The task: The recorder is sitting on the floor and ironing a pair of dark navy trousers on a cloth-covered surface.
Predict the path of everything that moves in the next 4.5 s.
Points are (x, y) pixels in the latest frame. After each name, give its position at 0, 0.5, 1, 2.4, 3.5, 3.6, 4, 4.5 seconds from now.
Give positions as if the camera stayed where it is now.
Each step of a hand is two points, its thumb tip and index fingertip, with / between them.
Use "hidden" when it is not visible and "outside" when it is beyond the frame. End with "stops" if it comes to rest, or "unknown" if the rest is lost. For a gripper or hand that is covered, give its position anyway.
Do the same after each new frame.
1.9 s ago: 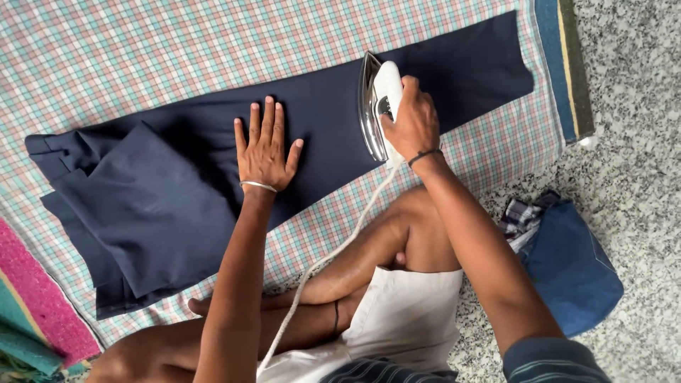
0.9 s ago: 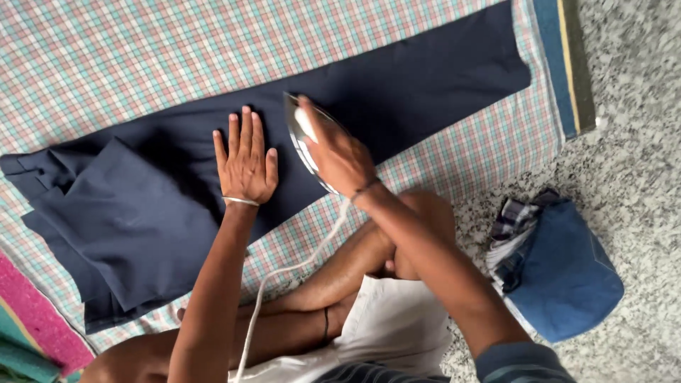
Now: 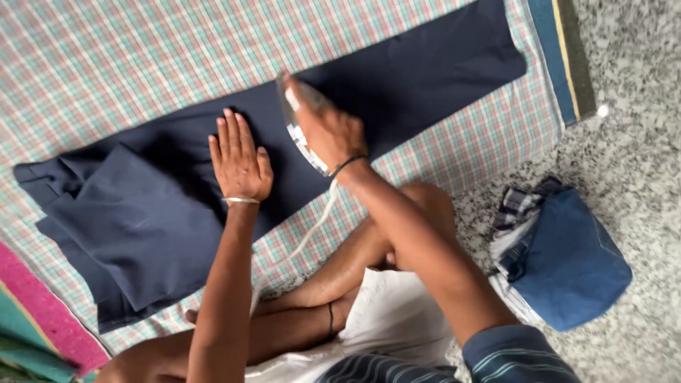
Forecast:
white and chrome corded iron: (309, 126) (385, 96) (425, 57) (501, 20) (493, 49) (485, 61) (455, 85) (404, 110)
left hand: (262, 148)/(237, 114) (299, 129)/(269, 98) (341, 105)/(308, 65) (344, 106)/(311, 65) (360, 173)/(370, 137) (351, 184)/(362, 149) (313, 228)/(321, 193) (295, 251)/(299, 216)
right hand: (304, 109)/(295, 70) (383, 86)/(385, 40) (426, 46)/outside (506, 4)/outside (497, 47)/(492, 7) (488, 69)/(475, 32) (455, 110)/(425, 85) (406, 137)/(372, 121)

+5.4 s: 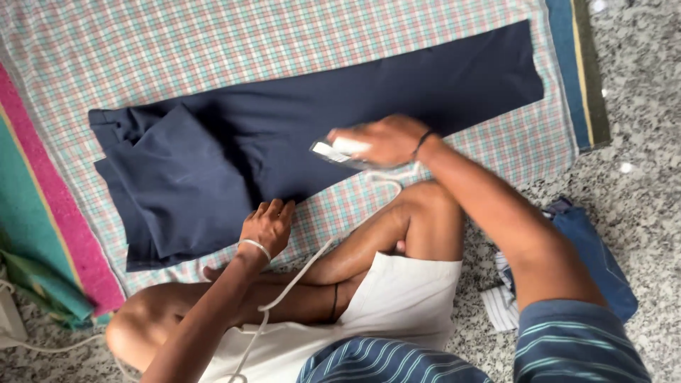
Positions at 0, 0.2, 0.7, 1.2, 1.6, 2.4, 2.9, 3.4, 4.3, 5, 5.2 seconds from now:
white and chrome corded iron: (360, 150) (413, 100) (363, 135) (304, 149) (276, 197) (229, 257) (214, 262) (212, 264) (206, 268) (261, 252) (308, 230)
dark navy trousers: (298, 144) (298, 144) (298, 144) (298, 144) (275, 157) (269, 177) (288, 166) (292, 165) (296, 164) (309, 158) (315, 149)
left hand: (283, 222)/(289, 204) (288, 216)/(291, 198) (246, 223)/(227, 175) (223, 226)/(229, 202) (203, 205)/(202, 194) (136, 251)/(133, 230) (154, 267)/(149, 267) (155, 277)/(146, 270) (153, 278)/(141, 277) (154, 272)/(146, 270) (158, 271)/(148, 269)
right hand: (355, 158)/(332, 133) (409, 98)/(400, 60) (351, 154)/(355, 130) (284, 161)/(297, 141) (261, 221)/(267, 197) (202, 287)/(216, 260) (188, 287)/(204, 263) (187, 290)/(204, 265) (179, 293)/(198, 270) (241, 275)/(255, 252) (292, 255)/(302, 231)

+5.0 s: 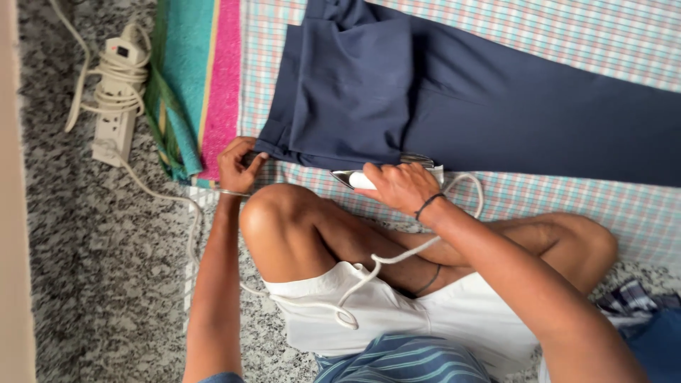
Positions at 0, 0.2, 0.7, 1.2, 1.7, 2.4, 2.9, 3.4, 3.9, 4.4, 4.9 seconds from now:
white and chrome corded iron: (387, 177) (440, 175) (473, 139) (467, 80) (474, 68) outside outside outside outside outside outside
dark navy trousers: (458, 104) (464, 96) (489, 84) (497, 78) (506, 60) (507, 64) (527, 61) (517, 81) (516, 71) (518, 78) (520, 71)
left hand: (265, 153)/(260, 148) (268, 154)/(260, 149) (318, 104)/(293, 114) (437, 44)/(412, 53) (415, 43)/(401, 57) (427, 49)/(419, 60) outside (388, 50)/(390, 45) (393, 37)/(399, 26) (389, 52)/(396, 31) (394, 44)/(403, 23)
right hand: (359, 190)/(381, 174) (414, 192)/(432, 174) (475, 124)/(480, 126) (468, 58)/(474, 69) (472, 52)/(484, 53) outside outside outside outside outside outside

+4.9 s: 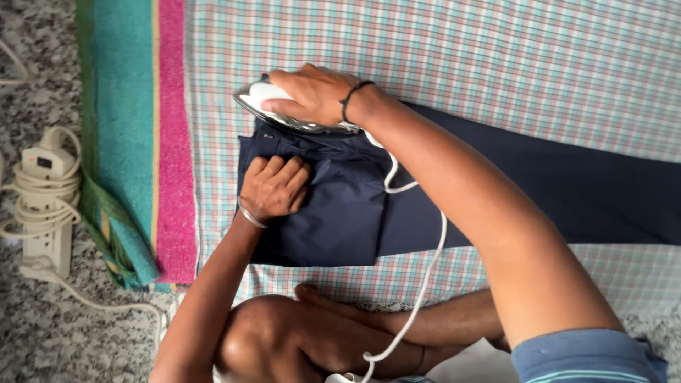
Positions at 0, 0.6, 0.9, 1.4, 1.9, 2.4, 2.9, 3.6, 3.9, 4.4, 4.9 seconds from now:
white and chrome corded iron: (293, 109) (418, 195) (398, 170) (464, 146) (421, 168) (391, 117) (415, 169) (392, 171) (382, 209) (458, 158) (382, 150)
dark navy trousers: (436, 183) (444, 180) (449, 181) (436, 182) (436, 182) (458, 182) (473, 176) (474, 195) stops
left hand: (306, 183)/(307, 166) (341, 170)/(331, 146) (348, 136)/(353, 117) (349, 155)/(336, 113) (351, 153)/(341, 109) (343, 141)/(329, 117) (341, 172)/(357, 152) (328, 150)/(322, 124) (325, 161)/(305, 127) (332, 168)/(309, 131) (331, 169)/(307, 131)
right hand: (271, 106)/(288, 94) (413, 188)/(426, 186) (394, 153)/(403, 157) (477, 119)/(485, 124) (415, 155)/(428, 145) (377, 98)/(390, 90) (404, 164)/(414, 154) (376, 156)/(387, 146) (360, 195)/(375, 192) (469, 130)/(478, 137) (361, 126)/(372, 126)

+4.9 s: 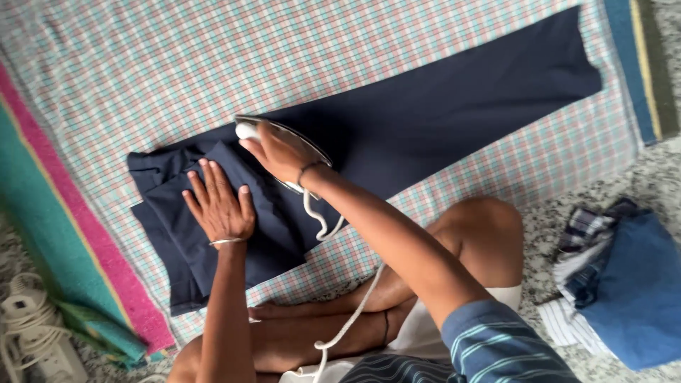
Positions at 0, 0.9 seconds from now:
white and chrome corded iron: (281, 150) (271, 137)
right hand: (247, 140)/(265, 133) (235, 128)/(252, 117)

